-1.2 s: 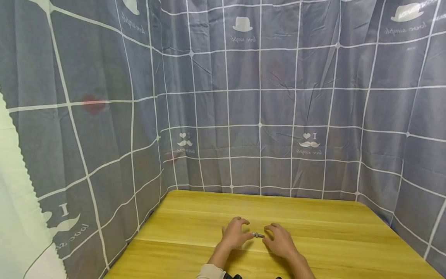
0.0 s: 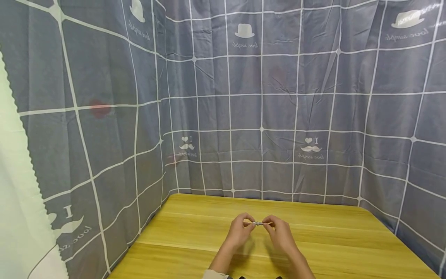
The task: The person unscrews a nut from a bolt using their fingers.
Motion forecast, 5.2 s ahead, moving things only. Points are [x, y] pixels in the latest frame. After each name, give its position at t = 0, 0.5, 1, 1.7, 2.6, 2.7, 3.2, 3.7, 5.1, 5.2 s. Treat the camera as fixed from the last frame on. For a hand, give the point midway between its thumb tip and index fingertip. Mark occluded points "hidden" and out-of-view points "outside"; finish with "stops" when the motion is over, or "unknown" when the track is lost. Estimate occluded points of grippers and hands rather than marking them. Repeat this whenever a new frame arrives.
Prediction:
metal bolt: [259, 224] [262, 208] [262, 209] [259, 210] stops
small metal nut: [257, 224] [261, 208] [262, 209] [259, 210] stops
left hand: [254, 225] [257, 209] [259, 209] [255, 211] stops
right hand: [261, 225] [265, 207] [261, 209] [259, 209] [258, 211] stops

